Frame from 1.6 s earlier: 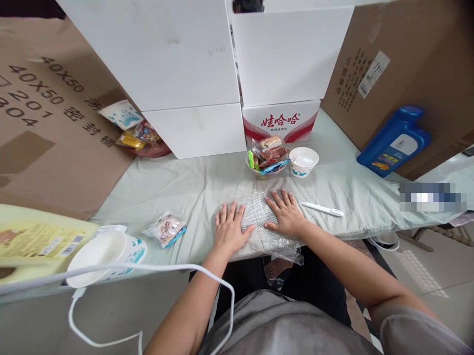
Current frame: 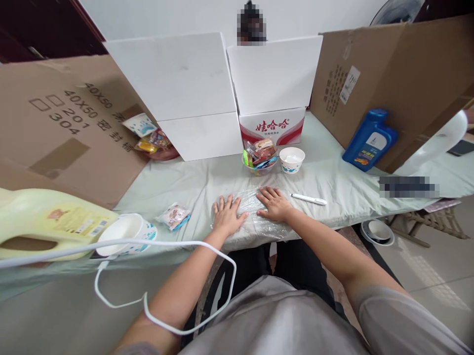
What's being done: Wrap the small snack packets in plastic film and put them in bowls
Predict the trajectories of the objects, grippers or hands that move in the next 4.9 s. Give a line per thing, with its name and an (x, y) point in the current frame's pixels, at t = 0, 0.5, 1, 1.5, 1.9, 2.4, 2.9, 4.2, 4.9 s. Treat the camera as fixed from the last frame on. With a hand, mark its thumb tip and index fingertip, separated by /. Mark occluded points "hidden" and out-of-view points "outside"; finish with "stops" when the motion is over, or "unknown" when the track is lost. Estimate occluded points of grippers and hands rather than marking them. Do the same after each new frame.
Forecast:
left hand: (245, 212)/(239, 198) (246, 212)/(239, 198) (237, 213)/(235, 209) (248, 209)/(245, 193) (231, 217)/(233, 210) (224, 222)/(226, 226) (225, 205)/(224, 204) (247, 227)/(245, 206) (222, 212)/(223, 211)
right hand: (257, 213)/(257, 194) (257, 213)/(257, 195) (265, 210)/(260, 190) (275, 207)/(269, 189) (289, 208)/(283, 196) (282, 201)/(282, 203) (284, 201)/(287, 194) (284, 201)/(284, 193) (284, 204)/(282, 204)

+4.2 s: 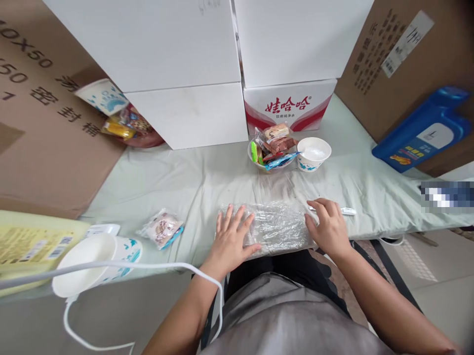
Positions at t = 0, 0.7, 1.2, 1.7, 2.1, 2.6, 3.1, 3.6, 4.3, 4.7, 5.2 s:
clear plastic film sheet: (273, 226) (264, 222) (266, 224) (277, 232) (256, 212) (259, 212) (266, 218) (269, 219) (261, 218) (312, 147) hidden
left hand: (257, 243)/(253, 216) (226, 225)/(227, 223) (261, 232)/(260, 223) (281, 265)/(288, 237) (279, 253)/(276, 228) (258, 220)/(259, 220) (260, 222)/(264, 219) (257, 224)/(267, 213) (257, 221)/(261, 217) stops
right hand: (307, 215)/(306, 204) (305, 218)/(300, 215) (302, 219)/(303, 221) (301, 246)/(289, 245) (262, 198)/(258, 198) (262, 203)/(260, 190) (278, 234)/(274, 230) (272, 209)/(274, 210) (268, 222)/(261, 217) (323, 144)/(319, 141) (313, 155)/(315, 153)

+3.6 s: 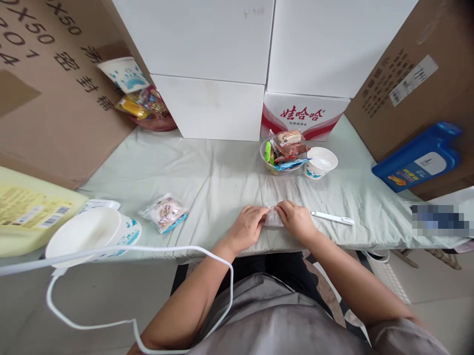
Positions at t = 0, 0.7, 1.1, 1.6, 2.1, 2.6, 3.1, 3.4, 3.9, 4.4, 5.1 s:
clear plastic film sheet: (273, 218) (265, 215) (321, 156) hidden hidden hidden hidden hidden hidden hidden hidden
small blue and white snack packet: (166, 213) (166, 213) (166, 213) (166, 213) (215, 214) (266, 215) (265, 215) (265, 215) (260, 214) (274, 213) (272, 213)
clear plastic film sheet: (164, 211) (164, 211) (164, 211) (164, 211) (150, 212) (268, 214) (267, 215) (268, 215) (263, 214) (284, 214) (277, 214)
slim white utility knife: (333, 218) (333, 218) (333, 218) (333, 218) (327, 219) (327, 218) (289, 219) (319, 217) (329, 222) stops
left hand: (261, 221)/(272, 212) (262, 218)/(266, 215) (262, 219)/(265, 218) (264, 220)/(267, 217) (188, 208)/(179, 200) (252, 199)/(261, 201) (255, 204)/(256, 196) (254, 205)/(256, 196) (264, 216)/(256, 192) (245, 204)/(254, 197) (271, 240)/(282, 225)
right hand: (276, 208)/(278, 210) (272, 221)/(265, 215) (333, 155)/(329, 152) (322, 163)/(323, 163) (327, 222)/(322, 214) (328, 221)/(323, 213) (291, 223)/(284, 213) (314, 217)/(310, 211) (261, 224)/(259, 214) (319, 209)/(319, 207) (284, 243)/(279, 244)

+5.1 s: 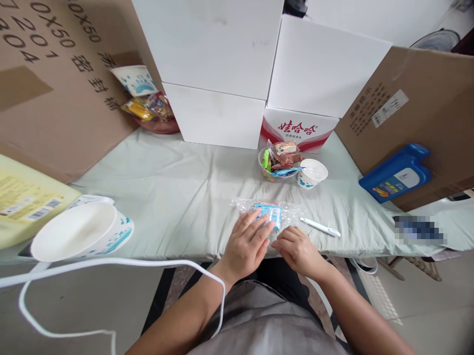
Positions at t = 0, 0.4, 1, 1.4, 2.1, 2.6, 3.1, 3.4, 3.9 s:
small blue and white snack packet: (268, 215) (268, 217) (270, 208) (272, 213) (310, 139) (282, 151) (285, 148) stops
clear plastic film sheet: (273, 217) (273, 233) (272, 230) (271, 229) (284, 218) (284, 218) (267, 218) (263, 225) (261, 229)
left hand: (267, 241)/(277, 225) (252, 236)/(253, 225) (256, 235)/(248, 211) (256, 235)/(249, 216) (256, 235)/(250, 218) (257, 235)/(250, 217) (248, 244)/(238, 221) (232, 258)/(243, 239) (229, 260)/(230, 267)
right hand: (278, 246)/(273, 247) (291, 223)/(290, 214) (268, 217)/(268, 195) (272, 222)/(270, 202) (303, 152)/(306, 126) (292, 158)/(277, 152) (273, 256)/(269, 224) (285, 263)/(274, 237) (301, 256)/(289, 249)

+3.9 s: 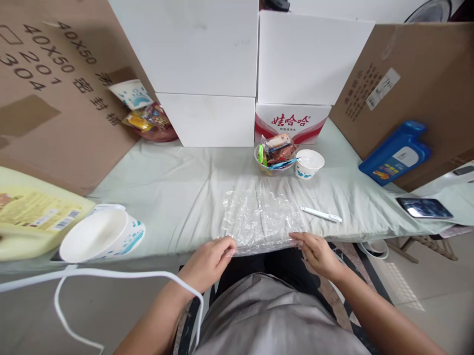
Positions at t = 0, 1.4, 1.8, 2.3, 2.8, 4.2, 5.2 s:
clear plastic film sheet: (261, 221) (256, 227) (246, 226) (254, 223) (250, 224) (260, 223) (266, 226)
left hand: (232, 250)/(234, 257) (223, 222)/(224, 226) (205, 211)/(207, 208) (263, 251)/(265, 221) (244, 239)/(239, 216) (222, 224)/(223, 222) (263, 240)/(259, 220)
right hand: (301, 242)/(289, 236) (288, 203)/(285, 206) (281, 203)/(282, 203) (287, 195)/(286, 195) (260, 225)/(261, 204) (300, 219)/(294, 218) (295, 214)/(294, 216)

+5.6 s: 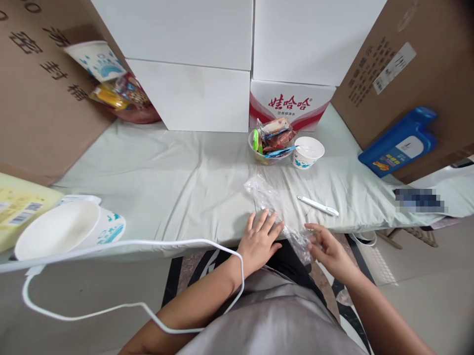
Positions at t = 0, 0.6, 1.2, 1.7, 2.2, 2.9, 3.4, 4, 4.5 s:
clear plastic film sheet: (278, 214) (274, 202) (272, 194) (276, 211) (276, 207) (271, 210) (301, 153) hidden hidden
small white and teal paper bowl: (307, 153) (307, 153) (307, 153) (307, 153) (307, 153) (307, 153) (308, 149) (352, 161) (331, 118)
left hand: (281, 243)/(285, 224) (274, 246)/(274, 210) (274, 245)/(280, 221) (266, 228)/(277, 221) (264, 230)/(272, 204) (263, 226)/(270, 217) (265, 232)/(272, 225) stops
right hand: (308, 243)/(304, 232) (287, 187)/(277, 187) (287, 185)/(282, 175) (281, 238)/(272, 226) (282, 205)/(279, 202) (277, 214)/(268, 210) (293, 161)/(296, 153) (350, 168)/(349, 171) (307, 143)/(306, 129)

